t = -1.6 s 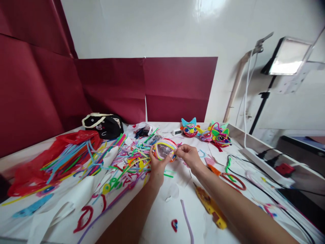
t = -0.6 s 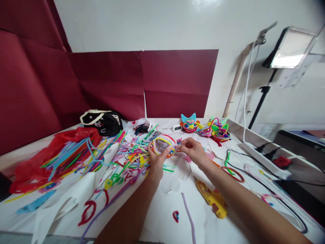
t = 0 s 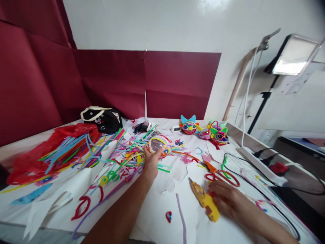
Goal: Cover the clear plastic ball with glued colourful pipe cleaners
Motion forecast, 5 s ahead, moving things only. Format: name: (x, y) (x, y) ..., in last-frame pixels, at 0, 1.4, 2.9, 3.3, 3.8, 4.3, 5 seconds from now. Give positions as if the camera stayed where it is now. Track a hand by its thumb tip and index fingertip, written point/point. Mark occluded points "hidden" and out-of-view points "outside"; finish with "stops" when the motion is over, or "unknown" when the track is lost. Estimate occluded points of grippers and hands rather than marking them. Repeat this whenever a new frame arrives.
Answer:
clear plastic ball with pipe cleaners: (159, 146) (167, 148) stops
left hand: (164, 147)/(151, 142) (173, 153)/(157, 139) (174, 154)/(158, 140) (172, 152)/(157, 141) (170, 150)/(157, 140) (172, 150)/(159, 141) (172, 150)/(159, 141)
right hand: (214, 198)/(208, 198) (182, 155)/(179, 154) (176, 147)/(171, 147) (180, 144)/(181, 145) (202, 153)/(201, 152) (229, 205)/(210, 193) (221, 178)/(219, 173)

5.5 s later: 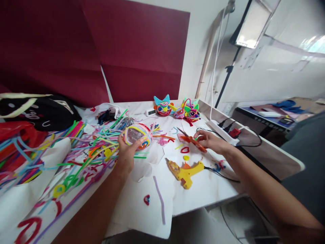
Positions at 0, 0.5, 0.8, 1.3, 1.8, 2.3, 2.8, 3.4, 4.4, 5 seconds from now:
clear plastic ball with pipe cleaners: (138, 136) (139, 138) (139, 138) (139, 139) (140, 139) (140, 140) (141, 141) stops
red-handled scissors: (190, 140) (175, 151) (165, 149) (157, 147) (155, 146) (155, 146) (155, 147) (163, 146) (197, 155) (196, 157)
left hand: (143, 138)/(128, 131) (142, 139)/(131, 133) (142, 139)/(132, 134) (143, 140)/(134, 136) (143, 141)/(134, 135) (143, 140)/(135, 136) stops
right hand: (194, 144)/(194, 139) (177, 157)/(174, 153) (168, 153)/(168, 147) (163, 151)/(163, 145) (162, 149)/(162, 143) (162, 149)/(161, 143) (161, 147)/(162, 144) (163, 145)/(165, 145) (196, 151)/(191, 148) (158, 147)/(147, 141)

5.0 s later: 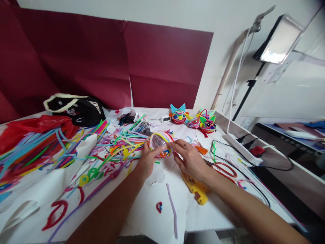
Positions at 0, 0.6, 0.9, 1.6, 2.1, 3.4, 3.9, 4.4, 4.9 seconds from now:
yellow hot glue gun: (196, 188) (196, 188) (196, 188) (195, 186) (201, 167) (195, 158) stops
right hand: (175, 153)/(166, 146) (176, 154)/(165, 148) (179, 157)/(170, 149) (210, 190)/(195, 178) (204, 176)/(196, 170) (198, 168)/(193, 164) (199, 168)/(199, 168) (201, 168)/(201, 170) (201, 167)/(202, 171)

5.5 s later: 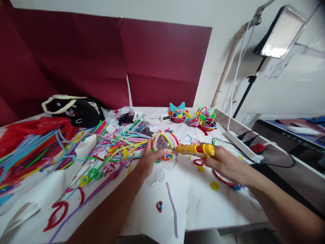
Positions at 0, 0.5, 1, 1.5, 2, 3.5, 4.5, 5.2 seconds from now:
clear plastic ball with pipe cleaners: (165, 146) (165, 147) (165, 147) (166, 147) (164, 146) (158, 141) (164, 141) (174, 141)
yellow hot glue gun: (196, 150) (196, 148) (196, 150) (208, 159) (197, 181) (193, 183) stops
left hand: (169, 149)/(161, 137) (169, 151)/(160, 137) (169, 149)/(161, 138) (167, 149)/(161, 140) (165, 146)/(158, 138) (162, 142)/(148, 133) (156, 139)/(155, 132) (160, 141)/(164, 138)
right hand: (202, 159)/(202, 163) (204, 156)/(209, 160) (204, 158)/(204, 161) (211, 170)/(200, 155) (206, 183)/(194, 173) (172, 162)/(164, 145) (181, 160)/(172, 142) (186, 155)/(182, 137)

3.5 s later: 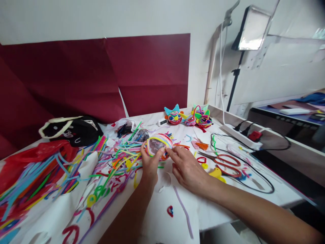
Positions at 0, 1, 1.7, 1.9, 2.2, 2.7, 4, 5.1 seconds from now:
clear plastic ball with pipe cleaners: (159, 147) (164, 146) (174, 144) (177, 144) (177, 144) (176, 145) (173, 144) (172, 147)
left hand: (162, 147)/(147, 141) (157, 146)/(154, 138) (160, 147)/(164, 143) (162, 148)/(165, 146) (163, 149)/(166, 146) (169, 151)/(164, 144) (170, 152)/(159, 143) (166, 151)/(159, 147)
right hand: (175, 165)/(164, 150) (184, 162)/(171, 145) (188, 156)/(180, 139) (189, 154)/(183, 137) (186, 156)/(183, 138) (185, 154)/(183, 139) (183, 156)/(183, 141) (183, 157)/(180, 144)

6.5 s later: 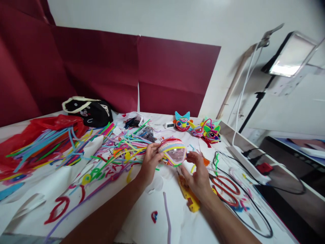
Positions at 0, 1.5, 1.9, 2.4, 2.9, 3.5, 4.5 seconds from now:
left hand: (163, 153)/(159, 145) (175, 166)/(164, 144) (171, 159)/(167, 145) (173, 160)/(169, 145) (175, 166)/(163, 144) (173, 167)/(160, 144) (175, 169)/(162, 143)

